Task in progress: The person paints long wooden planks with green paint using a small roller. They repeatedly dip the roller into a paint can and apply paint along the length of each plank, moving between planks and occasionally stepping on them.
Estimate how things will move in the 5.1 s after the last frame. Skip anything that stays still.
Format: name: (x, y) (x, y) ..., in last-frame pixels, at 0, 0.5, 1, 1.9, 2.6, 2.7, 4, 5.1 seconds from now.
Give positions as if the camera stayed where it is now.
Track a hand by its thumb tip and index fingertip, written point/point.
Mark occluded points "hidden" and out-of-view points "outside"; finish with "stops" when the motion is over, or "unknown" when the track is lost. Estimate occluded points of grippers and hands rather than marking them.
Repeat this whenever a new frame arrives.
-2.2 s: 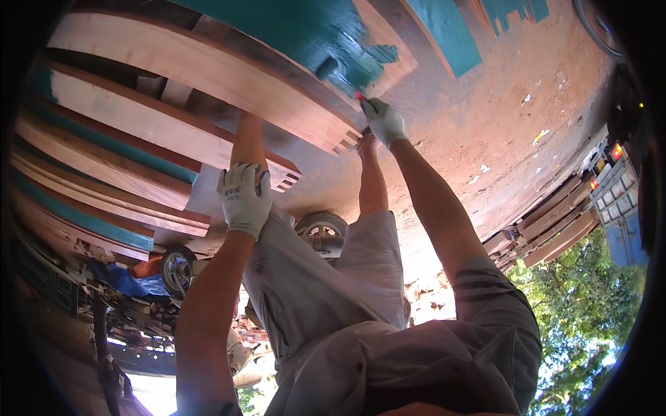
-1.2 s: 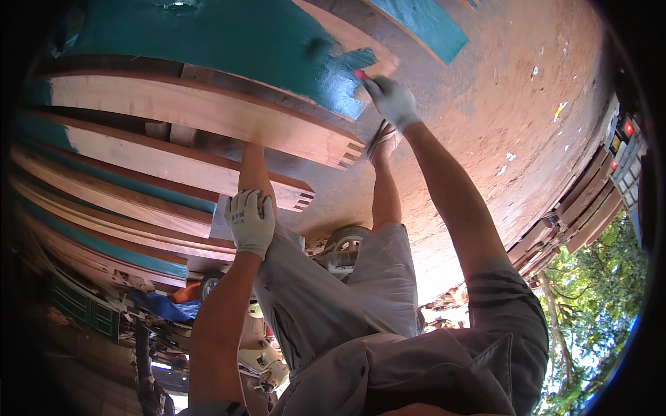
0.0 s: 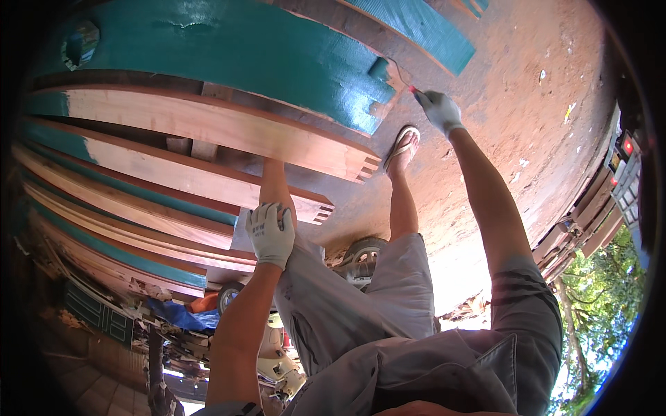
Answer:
small paint roller with red handle: (411, 88) (390, 73) (410, 95) (404, 129) (360, 164) (359, 167) (384, 109) (390, 119)
right hand: (415, 91)/(421, 102) (398, 77)/(402, 85) (417, 103)/(419, 113) (406, 135)/(399, 144) (362, 165)/(355, 176) (361, 169)/(354, 179) (384, 119)/(375, 128) (389, 129)/(380, 139)

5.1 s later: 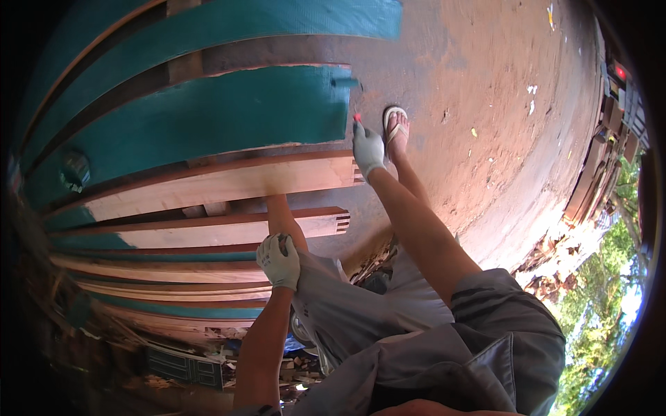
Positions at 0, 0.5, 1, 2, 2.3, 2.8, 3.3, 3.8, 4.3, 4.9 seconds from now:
small paint roller with red handle: (356, 115) (204, 130) (160, 116) (154, 139) (209, 109) (325, 131) (269, 160) (282, 160) (221, 174) (318, 172)
left hand: (288, 239)/(281, 237) (297, 237)/(289, 235) (296, 237)/(288, 235) (279, 238)/(272, 235) (284, 239)/(276, 236) (337, 235)/(329, 236) (371, 234)/(364, 234) (359, 237)/(353, 234) (372, 235)/(366, 233) (370, 235)/(365, 232)
right hand: (358, 126)/(357, 138) (213, 132)/(228, 131) (165, 116)/(182, 111) (162, 136)/(176, 132) (212, 113)/(229, 109) (336, 137)/(341, 131) (268, 169)/(291, 158) (295, 170)/(298, 160) (221, 182)/(242, 166) (325, 178)/(332, 172)

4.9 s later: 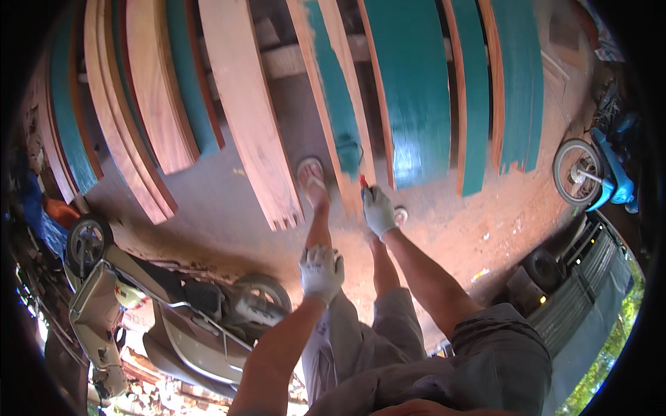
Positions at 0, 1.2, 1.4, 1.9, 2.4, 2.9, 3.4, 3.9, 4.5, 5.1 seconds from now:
small paint roller with red handle: (362, 179) (398, 33) (394, 44) (410, 167) (414, 189) (402, 101) (416, 190) (408, 211) (410, 222) (426, 209)
right hand: (363, 188)/(366, 192) (399, 46)/(403, 52) (397, 55)/(400, 64) (412, 176)/(411, 181) (415, 197)/(417, 199) (402, 114)/(404, 120) (414, 200)/(417, 200) (408, 220)/(410, 222) (409, 230)/(410, 232) (427, 215)/(424, 220)

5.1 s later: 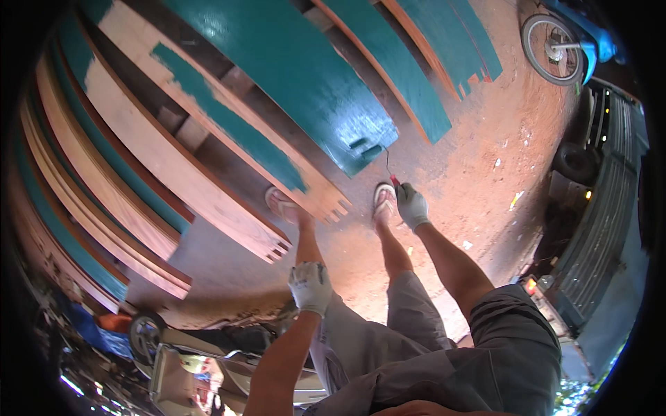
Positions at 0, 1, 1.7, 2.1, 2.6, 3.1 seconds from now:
small paint roller with red handle: (393, 179) (296, 58) (351, 113) (343, 88) (348, 85) (358, 98)
left hand: (322, 269)/(318, 267) (303, 250)/(293, 250) (303, 256)/(297, 257) (308, 256)/(302, 256) stops
right hand: (397, 185)/(399, 190) (310, 72)/(310, 68) (352, 123)/(355, 126) (351, 100)/(354, 105) (358, 99)/(361, 102) (365, 110)/(368, 115)

